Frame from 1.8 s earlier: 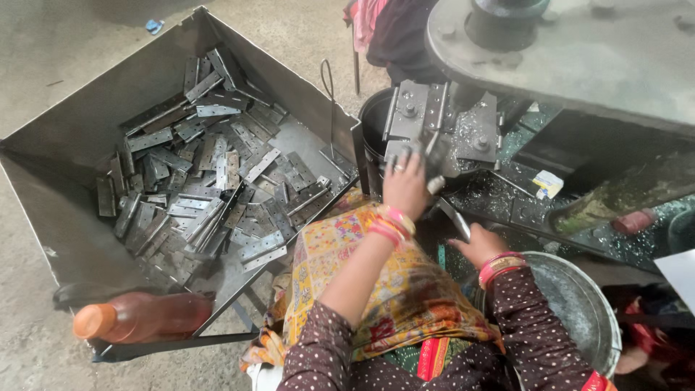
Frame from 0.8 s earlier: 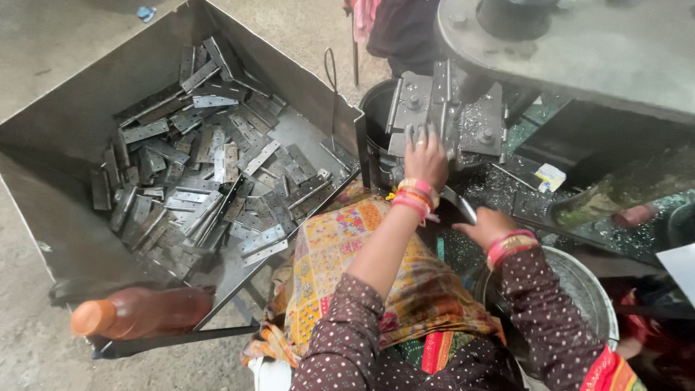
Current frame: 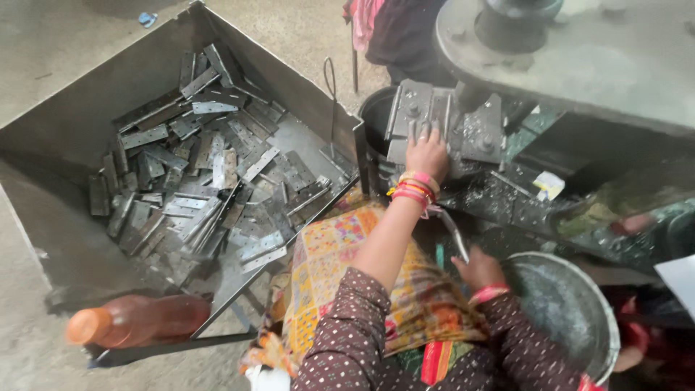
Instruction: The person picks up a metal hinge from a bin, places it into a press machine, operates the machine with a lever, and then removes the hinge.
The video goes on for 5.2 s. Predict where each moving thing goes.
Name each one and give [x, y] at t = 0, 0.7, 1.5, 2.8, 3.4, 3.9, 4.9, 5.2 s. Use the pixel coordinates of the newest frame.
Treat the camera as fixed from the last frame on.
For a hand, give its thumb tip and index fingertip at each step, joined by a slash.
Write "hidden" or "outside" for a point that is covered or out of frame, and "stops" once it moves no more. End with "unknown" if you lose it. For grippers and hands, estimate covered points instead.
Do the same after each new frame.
bent steel press lever: [454, 232] [460, 222] [465, 222] [463, 213] [460, 219] [464, 224] stops
steel hinge: [446, 113] [447, 100] [453, 128] [447, 126] [447, 115] [449, 110] [448, 101] [448, 101]
steel hinge: [307, 201] [307, 201] [307, 201] [307, 201] [307, 201] [307, 201] [309, 193] [319, 159]
left hand: [439, 150]/[439, 140] [437, 129]/[437, 120] [449, 151]/[449, 143] [441, 151]/[437, 137] [442, 149]/[440, 134] [445, 137]/[443, 125] [307, 202]/[305, 188] [316, 174]/[319, 154]
right hand: [452, 258]/[471, 256] [453, 243]/[473, 240] [485, 205]/[501, 199] [460, 236]/[480, 231] [458, 242]/[477, 239] [461, 247]/[483, 244] [468, 240]/[483, 226] [466, 241]/[489, 239]

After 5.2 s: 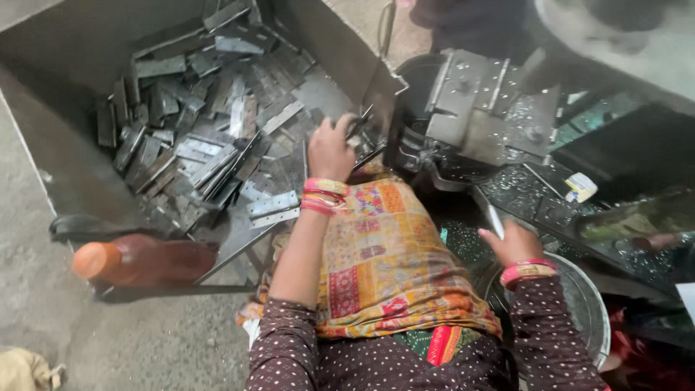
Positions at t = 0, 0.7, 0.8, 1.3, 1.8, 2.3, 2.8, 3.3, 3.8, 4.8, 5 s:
bent steel press lever: [490, 215] [482, 214] [481, 215] [485, 210] [480, 215] [474, 218] [474, 224] [498, 222] [498, 222] [486, 211] [477, 231]
steel hinge: [356, 124] [495, 135] [496, 128] [495, 129] [499, 107] [502, 96] [502, 86] [500, 174] [491, 137] [500, 133] [503, 136]
left hand: [345, 140]/[352, 119] [486, 159]/[474, 143] [485, 154]/[474, 140] [474, 164]/[473, 148] [479, 142]/[477, 131] [480, 134]/[480, 125] [479, 118]/[479, 114] [470, 187]/[474, 172] [487, 148]/[488, 138] [488, 157]/[475, 137] [488, 157]/[476, 142]
right hand: [482, 232]/[504, 233] [470, 235]/[493, 235] [471, 235]/[493, 236] [474, 232]/[497, 229] [468, 239]/[492, 237] [463, 246]/[486, 242] [463, 250]/[482, 251] [510, 211]/[530, 205] [507, 206]/[528, 202] [491, 219]/[511, 215] [466, 255]/[488, 246]

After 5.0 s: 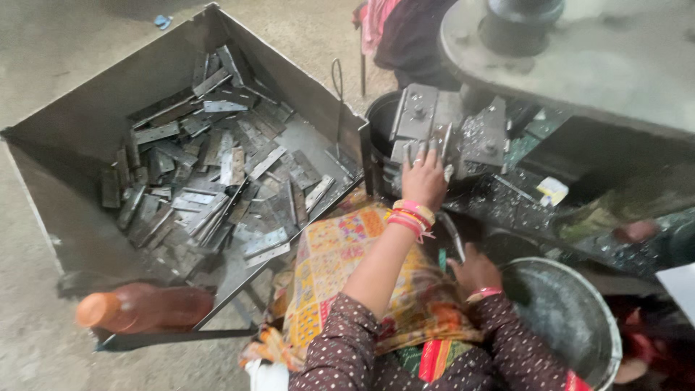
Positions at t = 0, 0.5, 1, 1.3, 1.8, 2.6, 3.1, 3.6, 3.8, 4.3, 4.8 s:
bent steel press lever: [454, 236] [449, 233] [453, 227] [456, 221] [455, 219] [463, 219] [464, 221] [458, 220] [457, 219] [456, 218] [458, 223]
steel hinge: [446, 142] [440, 126] [443, 113] [443, 118] [445, 111] [441, 101] [441, 101] [441, 101] [441, 101] [441, 101] [444, 90]
steel hinge: [266, 247] [266, 247] [266, 247] [266, 247] [266, 247] [266, 247] [249, 225] [405, 132] [422, 137] [437, 141] [441, 136]
left hand: [446, 164]/[434, 152] [441, 154]/[433, 141] [440, 143]/[437, 132] [442, 151]/[437, 135] [441, 144]/[440, 136] [291, 203]/[292, 198] [263, 232]/[264, 229] [403, 152]/[407, 124] [430, 162]/[410, 132] [435, 174]/[432, 158] [435, 169]/[433, 154]
right hand: [449, 260]/[469, 249] [449, 257]/[467, 253] [448, 249]/[467, 245] [449, 247]/[472, 238] [451, 247]/[472, 240] [465, 230]/[486, 221] [462, 230]/[481, 223] [455, 232]/[471, 223] [453, 233]/[471, 224] [449, 236]/[472, 228] [455, 250]/[476, 240]

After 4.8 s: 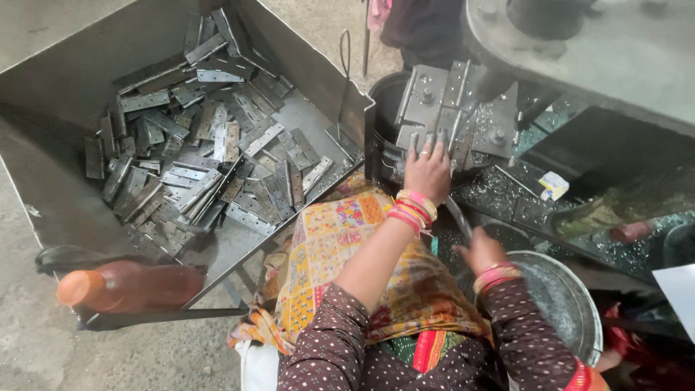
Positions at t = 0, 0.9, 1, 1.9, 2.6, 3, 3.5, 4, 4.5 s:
steel hinge: [453, 131] [455, 116] [456, 115] [455, 99] [459, 171] [449, 128] [454, 140] [457, 131] [454, 126]
left hand: [444, 165]/[443, 150] [450, 144]/[443, 131] [448, 149]/[443, 136] [448, 130]/[448, 119] [448, 188]/[451, 174] [453, 146]/[454, 141] [456, 164]/[446, 141] [453, 160]/[446, 143] [448, 153]/[442, 134]
right hand: [454, 247]/[476, 238] [450, 248]/[466, 246] [452, 249]/[465, 245] [452, 248]/[472, 247] [493, 200]/[509, 197] [498, 201]/[506, 197] [490, 200]/[498, 200] [450, 253]/[470, 239] [451, 253]/[468, 251]

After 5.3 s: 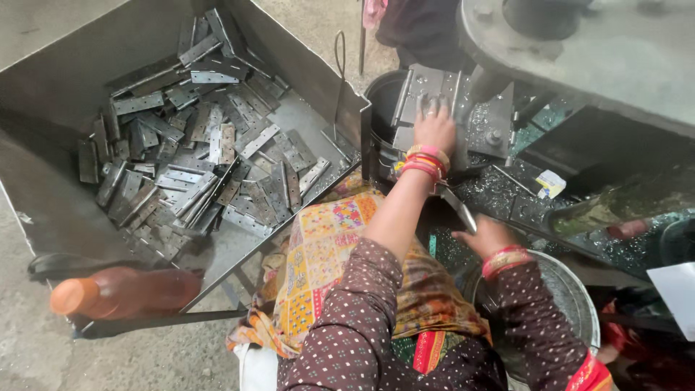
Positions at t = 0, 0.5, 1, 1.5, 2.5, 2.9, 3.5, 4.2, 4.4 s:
bent steel press lever: [462, 211] [466, 220] [463, 219] [465, 218] [460, 219] [459, 223] [458, 221] [462, 214] [456, 226]
steel hinge: [454, 98] [456, 89] [456, 89] [456, 89] [456, 89] [459, 83] hidden hidden hidden
steel hinge: hidden hidden [236, 174] [261, 185] [450, 134] [452, 132] [452, 112] [456, 101] [458, 93]
left hand: [448, 125]/[447, 113] [389, 144]/[384, 131] [260, 189]/[253, 160] [269, 191]/[274, 178] [442, 167]/[440, 162] [449, 165]/[441, 154] [450, 147]/[445, 134] [451, 130]/[451, 120] [450, 125]/[449, 118]
right hand: [456, 236]/[478, 232] [462, 234]/[483, 240] [462, 235]/[481, 241] [460, 231]/[480, 233] [453, 239]/[473, 240] [450, 248]/[470, 243] [450, 247]/[470, 242] [453, 238]/[480, 236] [449, 248]/[465, 247]

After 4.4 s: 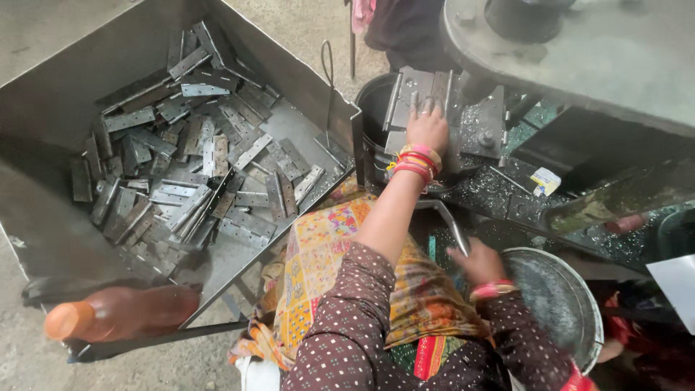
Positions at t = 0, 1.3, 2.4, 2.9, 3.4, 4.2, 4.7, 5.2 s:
bent steel press lever: [453, 227] [466, 225] [455, 223] [457, 216] [457, 208] [456, 231] [472, 224] [472, 223]
steel hinge: [446, 96] [447, 174] [447, 139] [442, 126] [445, 109] [448, 95] [456, 93] [456, 93]
rusty steel hinge: [281, 197] [281, 197] [281, 197] [281, 197] [281, 197] [281, 197] [279, 180] [286, 175]
left hand: [441, 128]/[440, 121] [435, 190]/[436, 176] [446, 158]/[437, 143] [439, 150]/[433, 137] [443, 144]/[439, 132] [449, 126]/[448, 126] [296, 178]/[271, 164] [285, 186]/[272, 169]
right hand: [447, 249]/[463, 248] [478, 206]/[494, 203] [451, 239]/[476, 225] [453, 240]/[474, 231] [454, 235]/[476, 228] [454, 254]/[469, 252] [463, 243]/[489, 246] [463, 240]/[487, 239]

